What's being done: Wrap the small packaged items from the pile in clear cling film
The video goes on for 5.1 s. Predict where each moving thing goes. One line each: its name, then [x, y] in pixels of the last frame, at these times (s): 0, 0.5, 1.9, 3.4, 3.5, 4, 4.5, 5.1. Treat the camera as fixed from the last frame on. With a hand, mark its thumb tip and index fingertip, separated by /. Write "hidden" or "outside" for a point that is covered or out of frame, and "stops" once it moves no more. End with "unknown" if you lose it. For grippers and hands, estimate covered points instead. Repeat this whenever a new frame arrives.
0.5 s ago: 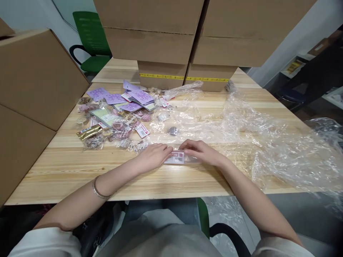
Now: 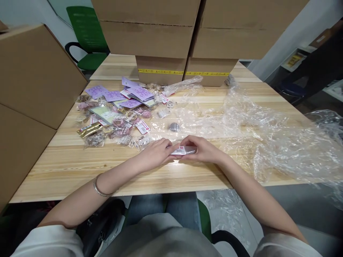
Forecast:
pink and white flat packet: [180, 151] [177, 156] [179, 151] [174, 148] [175, 145] [172, 148] [162, 134] [168, 137]
clear cling film sheet: [182, 150] [180, 154] [179, 151] [175, 148] [176, 146] [176, 153] [167, 134] [168, 137]
left hand: [176, 157]/[179, 147] [174, 157]/[177, 147] [171, 149]/[175, 147] [168, 149]/[172, 140] [164, 144]/[171, 138] [175, 153]/[170, 130] [162, 133]/[162, 131] [164, 132]/[167, 133]
right hand: [182, 159]/[181, 147] [180, 160]/[180, 151] [184, 148]/[183, 146] [179, 152]/[176, 145] [176, 148]/[179, 144] [177, 150]/[176, 151] [181, 147]/[179, 132] [173, 136]/[166, 132]

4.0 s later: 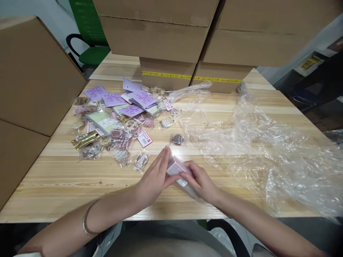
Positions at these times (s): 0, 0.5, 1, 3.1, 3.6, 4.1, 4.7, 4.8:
pink and white flat packet: [176, 168] [165, 153] [172, 159] hidden hidden hidden hidden hidden
clear cling film sheet: [181, 176] [172, 153] [172, 159] hidden hidden hidden hidden hidden
clear cling film sheet: [249, 121] [249, 121] [249, 121] [247, 125] [245, 120] [185, 127] [171, 141] [179, 159]
left hand: [179, 175]/[174, 149] [166, 153]/[165, 148] [169, 156]/[171, 151] [169, 149]/[178, 154] [181, 160]/[180, 157] [165, 153]/[166, 139] [154, 146]/[165, 159] [154, 148]/[157, 163]
right hand: [181, 172]/[180, 171] [186, 169]/[186, 153] [179, 161]/[170, 151] [243, 103]/[249, 102] [246, 88]/[245, 93] [173, 183]/[151, 171] [194, 144]/[184, 145] unknown

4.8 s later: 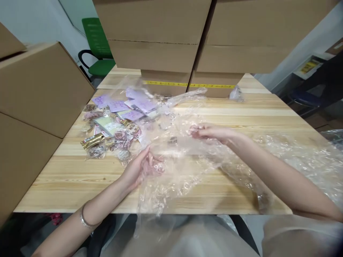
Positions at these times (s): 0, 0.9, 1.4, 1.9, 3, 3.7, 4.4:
stack of purple packets: [144, 105] [144, 105] [144, 105] [148, 106] [187, 161] [186, 175] [183, 168]
clear cling film sheet: [174, 157] [175, 160] [181, 152] [178, 156] [186, 157] [183, 177] [178, 168]
left hand: [151, 146]/[154, 160] [142, 145]/[141, 150] [133, 110]/[138, 100] [149, 114]/[152, 101] [191, 164]/[198, 156] [195, 187]/[191, 156] [154, 186]/[155, 190]

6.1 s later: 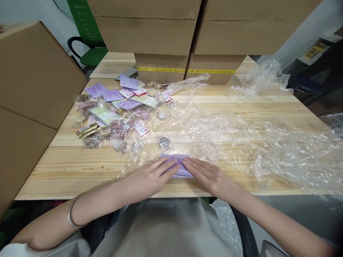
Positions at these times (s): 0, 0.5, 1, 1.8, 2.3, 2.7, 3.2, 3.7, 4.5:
stack of purple packets: [177, 166] [178, 154] [179, 153] [174, 142] [174, 140] [172, 129] [170, 127] [170, 115] [164, 125]
clear cling film sheet: [174, 153] [175, 150] [176, 147] [174, 139] [174, 137] [171, 129] [166, 126] [166, 116] [164, 125]
left hand: [165, 178]/[180, 168] [148, 156]/[148, 162] [153, 164]/[157, 148] [146, 141]/[150, 133] [145, 143]/[151, 142] [147, 127]/[149, 121] [154, 140]/[156, 126] [150, 123]/[157, 114] [159, 123]/[161, 120]
right hand: [196, 174]/[184, 163] [195, 148]/[194, 152] [202, 165]/[190, 148] [198, 136]/[199, 132] [197, 142]/[188, 139] [192, 127]/[191, 124] [174, 139]/[168, 122] [175, 121]/[165, 109] [164, 127]/[165, 111]

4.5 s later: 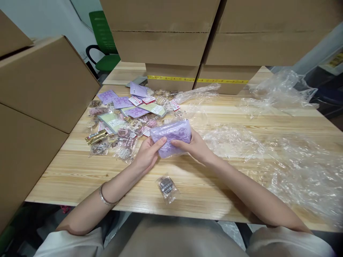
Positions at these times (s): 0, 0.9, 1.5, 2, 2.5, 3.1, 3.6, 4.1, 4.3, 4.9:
small bag of dark metal pieces: [167, 188] [167, 188] [167, 188] [167, 188] [167, 188] [177, 165] [177, 165] [177, 165] [177, 165] [194, 163]
clear cling film sheet: [228, 143] [228, 143] [228, 143] [228, 143] [228, 143] [200, 133] [183, 156] [206, 119] [189, 112] [188, 127]
left hand: [167, 137]/[168, 132] [162, 133]/[163, 133] [164, 134]/[165, 136] [168, 137]/[168, 140] [177, 179]/[174, 165] [179, 160]/[183, 146] [168, 146]/[174, 141] [156, 130]/[152, 132] [151, 128]/[150, 128] [165, 141]/[163, 144]

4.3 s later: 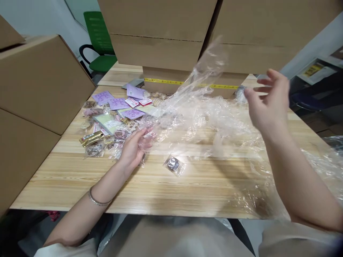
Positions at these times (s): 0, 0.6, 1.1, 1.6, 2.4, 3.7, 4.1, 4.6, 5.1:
small bag of dark metal pieces: [173, 165] [190, 163] [209, 134] [175, 163] [176, 157] stops
small bag with silver trinket: [140, 156] [140, 156] [140, 156] [140, 156] [150, 170] [166, 160] stops
clear cling film sheet: [185, 114] [185, 129] [178, 152] [174, 161] [174, 161] [174, 161] [174, 161] [188, 167] [181, 162]
left hand: [149, 130]/[148, 129] [162, 142]/[160, 145] [161, 169]/[163, 185] [131, 149]/[133, 150] [149, 178]/[157, 166] [136, 169]/[155, 171] [144, 178]/[152, 173] [141, 181]/[149, 179] [144, 158]/[142, 167]
right hand: [244, 91]/[254, 78] [191, 164]/[194, 159] [205, 139]/[205, 136] [171, 177]/[170, 157] [172, 164]/[173, 150] [210, 169]/[198, 164] [216, 175]/[208, 177] [232, 166]/[231, 169] [217, 159]/[218, 157]

